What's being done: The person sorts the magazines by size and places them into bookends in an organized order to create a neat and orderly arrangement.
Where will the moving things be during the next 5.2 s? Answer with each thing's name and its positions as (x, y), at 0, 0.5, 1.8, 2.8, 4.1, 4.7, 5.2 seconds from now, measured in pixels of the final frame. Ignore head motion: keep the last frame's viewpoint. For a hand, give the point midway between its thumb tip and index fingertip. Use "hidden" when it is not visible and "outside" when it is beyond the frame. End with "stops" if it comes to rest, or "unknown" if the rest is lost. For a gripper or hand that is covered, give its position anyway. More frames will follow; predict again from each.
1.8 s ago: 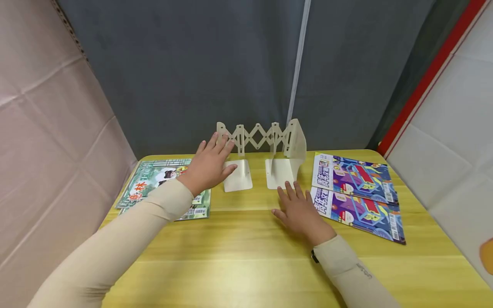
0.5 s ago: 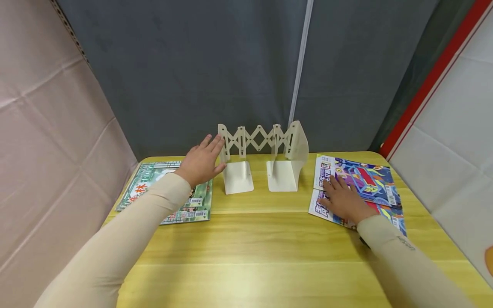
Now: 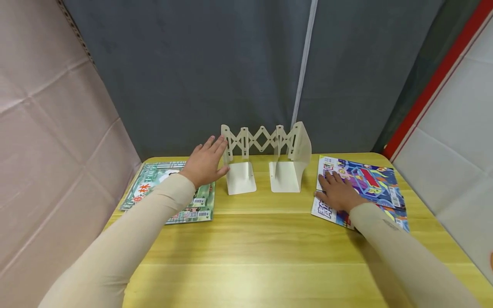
purple illustrated magazine with yellow back: (361, 181) (361, 181) hidden (361, 180) (363, 179) (359, 174) (351, 169)

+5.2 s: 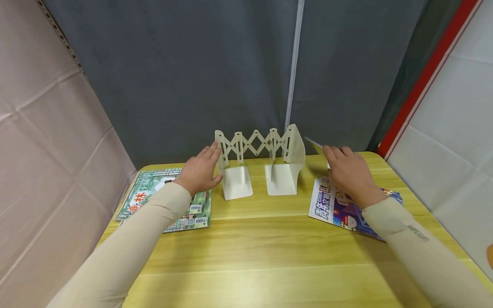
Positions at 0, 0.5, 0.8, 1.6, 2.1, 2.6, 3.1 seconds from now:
purple illustrated magazine with yellow back: (344, 170) (339, 169) (338, 170) (334, 171) (320, 173) (308, 172) (298, 172)
right hand: (329, 157) (329, 156) (329, 156) (326, 161) (324, 162) (317, 163) (308, 162)

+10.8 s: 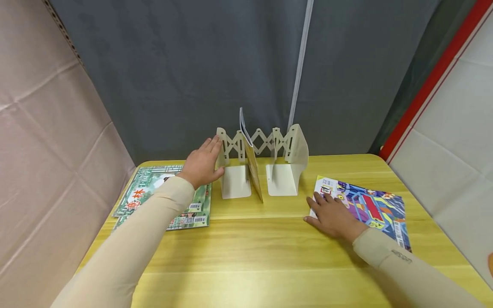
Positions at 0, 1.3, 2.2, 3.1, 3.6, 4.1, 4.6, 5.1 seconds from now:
purple illustrated magazine with yellow back: (360, 211) (360, 211) (363, 211) (356, 204) (346, 198) (340, 190) (335, 186) (332, 185)
right hand: (307, 209) (310, 210) (316, 207) (319, 192) (320, 185) (323, 178) (328, 171) (332, 167)

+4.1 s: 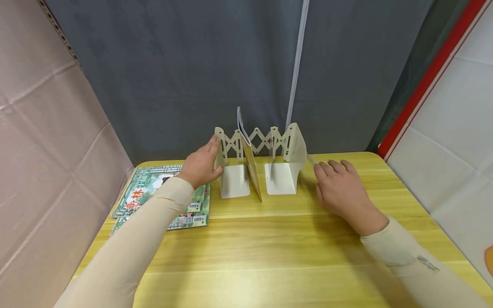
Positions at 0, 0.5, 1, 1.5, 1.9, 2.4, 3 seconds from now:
purple illustrated magazine with yellow back: (337, 188) (332, 183) (329, 183) (324, 183) (313, 182) (299, 180) (288, 179)
right hand: (321, 176) (325, 169) (329, 165) (329, 165) (324, 163) (309, 161) (298, 162)

